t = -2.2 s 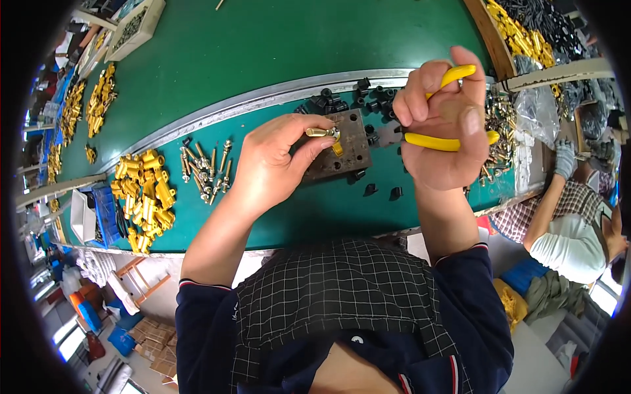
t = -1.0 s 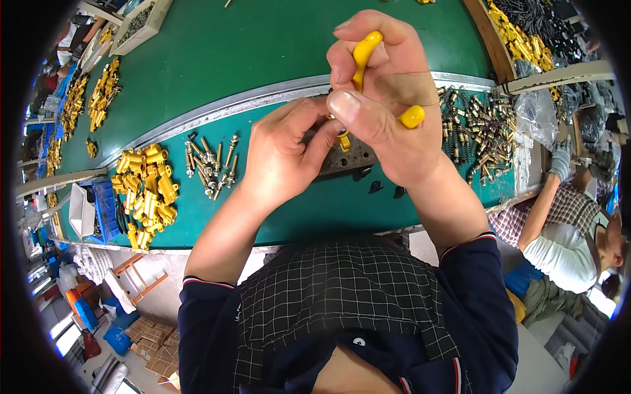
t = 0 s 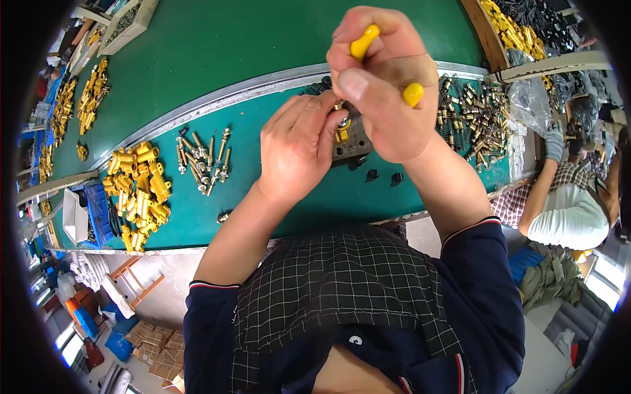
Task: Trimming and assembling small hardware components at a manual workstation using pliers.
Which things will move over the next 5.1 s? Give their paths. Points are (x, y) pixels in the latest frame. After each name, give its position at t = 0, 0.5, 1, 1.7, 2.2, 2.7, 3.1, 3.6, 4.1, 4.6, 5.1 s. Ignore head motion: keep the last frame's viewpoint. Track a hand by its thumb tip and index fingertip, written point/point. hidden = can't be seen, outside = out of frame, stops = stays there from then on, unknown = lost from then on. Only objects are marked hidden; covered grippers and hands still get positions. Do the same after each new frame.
yellow-handled pliers: (375, 81) (345, 79) (324, 122) (363, 109) (362, 103) (364, 98) (381, 96) (399, 101) (389, 105) (371, 105) (399, 101)
gold cylinder housing: (342, 132) (333, 132) (333, 131) (334, 129) (338, 130) (339, 126) (336, 123) (331, 127) (326, 125) stops
brass push rod with washer: (341, 110) hidden hidden (322, 115) (336, 119) (337, 119) (336, 117) (337, 118) (333, 120) (332, 122) (328, 121)
left hand: (342, 114)/(340, 99) (332, 118)/(329, 107) (346, 145)/(343, 113) (350, 147)/(341, 116) (345, 141)/(343, 119) (351, 140)/(349, 109) (351, 133)/(347, 104) (353, 137)/(342, 100) (357, 143)/(350, 105) (362, 142)/(348, 109) (351, 140)/(335, 116)
right hand: (332, 78)/(330, 41) (316, 94)/(297, 47) (314, 135)/(278, 96) (371, 92)/(376, 21) (392, 80)/(382, 43) (367, 73)/(374, 40) (403, 79)/(427, 36) (445, 75)/(445, 27) (374, 78)/(381, 42) (395, 66)/(421, 36) (455, 75)/(443, 27)

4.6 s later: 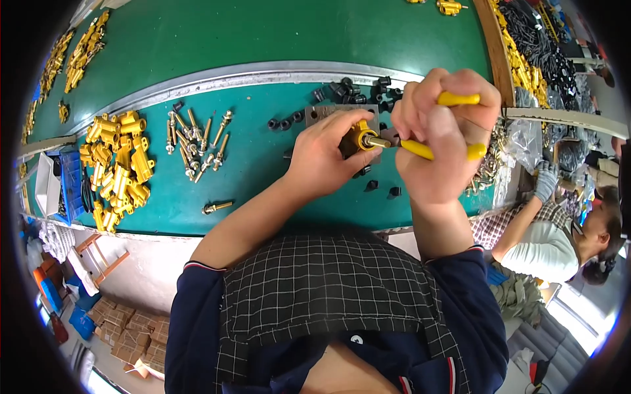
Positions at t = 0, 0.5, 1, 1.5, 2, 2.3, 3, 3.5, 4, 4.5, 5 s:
yellow-handled pliers: (422, 136) (451, 141) (438, 136) (458, 154) (462, 161) (455, 167) (443, 147) (431, 142) (482, 130) (426, 46) (412, 28)
gold cylinder housing: (358, 139) (366, 143) (363, 138) (364, 139) (390, 141) (366, 150) (367, 142) (365, 141) (351, 139) (201, 44) outside
brass push rod with washer: (377, 142) (377, 142) (371, 136) (376, 141) (373, 140) (372, 139) (368, 138) (366, 137) (358, 138) (185, 26) outside
black rubber boot: hidden hidden hidden hidden hidden (357, 145) (361, 138) (359, 138) (355, 138) (189, 30) outside
left hand: (374, 156)/(368, 120) (364, 152)/(354, 125) (350, 151)/(340, 143) (271, 132)/(271, 119) (372, 145)/(372, 130) (353, 156)/(357, 137) (359, 150)/(369, 121) (358, 148)/(367, 121) (352, 149)/(356, 126) (192, 31)/(207, 33) outside
right hand: (458, 108)/(485, 87) (506, 134)/(511, 90) (485, 139)/(504, 95) (475, 145)/(480, 98) (447, 158)/(471, 108) (444, 171)/(465, 97) (469, 172)/(482, 63) (437, 155)/(460, 55) (510, 149)/(509, 52) (411, 49)/(415, 32) (395, 26)/(398, 10)

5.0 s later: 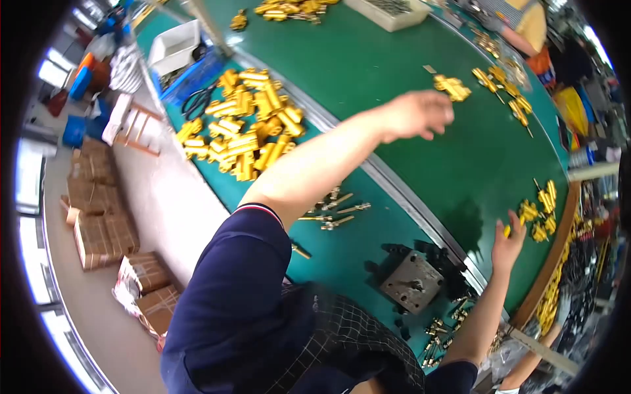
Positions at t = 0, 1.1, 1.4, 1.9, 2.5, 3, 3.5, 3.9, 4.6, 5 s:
yellow-handled pliers: (507, 231) (422, 337) (435, 328) (482, 313) (422, 321) (451, 322) (473, 331) (454, 303) (462, 315) (485, 335)
gold cylinder housing: hidden (433, 263) (420, 277) (420, 280) (433, 301) (433, 301) (433, 301) (433, 301) (433, 301) (442, 302)
brass push rod with washer: hidden hidden hidden (476, 301) (412, 298) (377, 279) (377, 286) (372, 282) (427, 281) (430, 297)
brass piston with spring: hidden hidden hidden hidden hidden hidden (471, 326) (433, 297) (433, 295) hidden
left hand: (437, 101)/(438, 95) (428, 273)/(438, 252) (415, 284)/(424, 267) (408, 290)/(427, 268) (409, 306)/(424, 292) (376, 286)/(381, 280) (371, 291)/(376, 287) (366, 287)/(372, 284) (423, 290)/(430, 288) (431, 301)/(441, 295)
right hand: (499, 222)/(509, 211) (409, 335)/(430, 323) (421, 328)/(436, 321) (465, 305)/(468, 301) (410, 312)/(420, 307) (447, 324)/(452, 318) (456, 318)/(470, 313) (434, 294)/(448, 278) (476, 314)/(500, 278) (496, 347)/(531, 305)

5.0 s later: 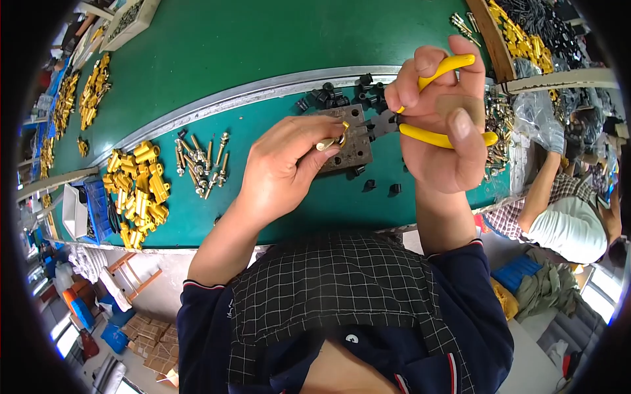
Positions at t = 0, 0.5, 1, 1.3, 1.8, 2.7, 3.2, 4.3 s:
yellow-handled pliers: (422, 116) (422, 131) (431, 133) (423, 133) (421, 130) (375, 88) (381, 88) (387, 121)
gold cylinder housing: (340, 135) (337, 136) (337, 140) (337, 140) (336, 142) (337, 147) (334, 145) (333, 150)
brass push rod with washer: (328, 143) (324, 133) (316, 126) (317, 126) (316, 127) (325, 124) (328, 127) (337, 122)
left hand: (336, 146)/(336, 129) (335, 142)/(327, 127) (335, 136)/(322, 127) (337, 134)/(321, 131) (336, 135)/(318, 134) (344, 135)/(319, 137) (347, 139)/(321, 139) (341, 125)/(338, 110)
right hand: (455, 116)/(450, 26) (470, 144)/(456, 35) (438, 135)/(461, 44) (425, 129)/(451, 49) (407, 128)/(440, 48) (377, 4)/(386, 0) (394, 5)/(394, 7) (373, 103)/(391, 22)

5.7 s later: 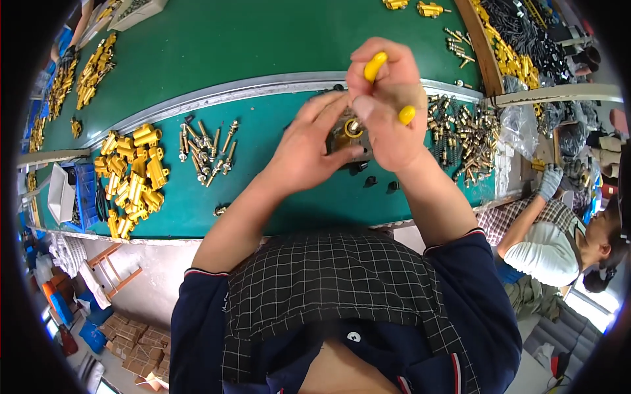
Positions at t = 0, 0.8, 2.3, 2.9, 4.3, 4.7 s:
yellow-handled pliers: (381, 98) (395, 113) (430, 123) (430, 116) (419, 118) (406, 119)
brass push rod with washer: (355, 127) (361, 134) (358, 125) (364, 131) stops
left hand: (352, 142)/(357, 117) (356, 145)/(358, 112) (366, 139)/(360, 117) (362, 143)/(359, 120) (362, 142)/(343, 131) (363, 142)/(351, 127)
right hand: (355, 99)/(356, 50) (410, 98)/(423, 64) (463, 112)/(474, 81) (434, 78)/(445, 61) (419, 78)/(437, 50) (399, 85)/(414, 53)

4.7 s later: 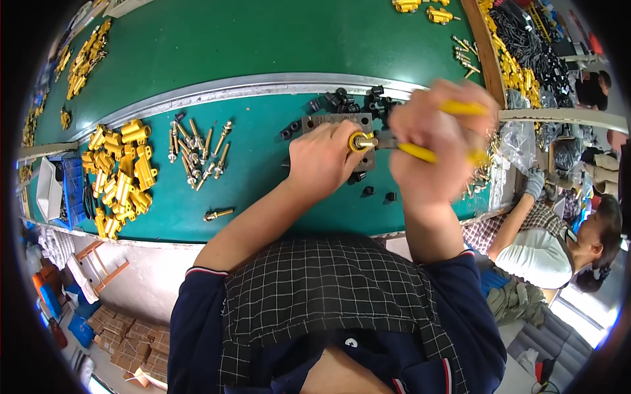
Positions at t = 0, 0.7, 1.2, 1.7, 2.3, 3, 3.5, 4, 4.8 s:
yellow-handled pliers: (422, 139) (415, 152) (402, 142) (413, 139) (420, 128) (444, 134) (414, 138) (428, 132) (443, 146)
left hand: (364, 149)/(352, 133) (356, 162)/(351, 116) (363, 154)/(360, 124) (358, 153)/(358, 130) (352, 153)/(354, 129) (360, 156)/(368, 127) (368, 164)/(368, 127) (368, 155)/(364, 128) (366, 153)/(365, 120)
right hand: (418, 101)/(440, 70) (420, 114)/(445, 87) (379, 147)/(373, 123) (384, 144)/(374, 125) (400, 134)/(394, 93) (486, 115)/(494, 79) (428, 105)/(454, 82) (460, 107)/(494, 75) (418, 101)/(446, 76)

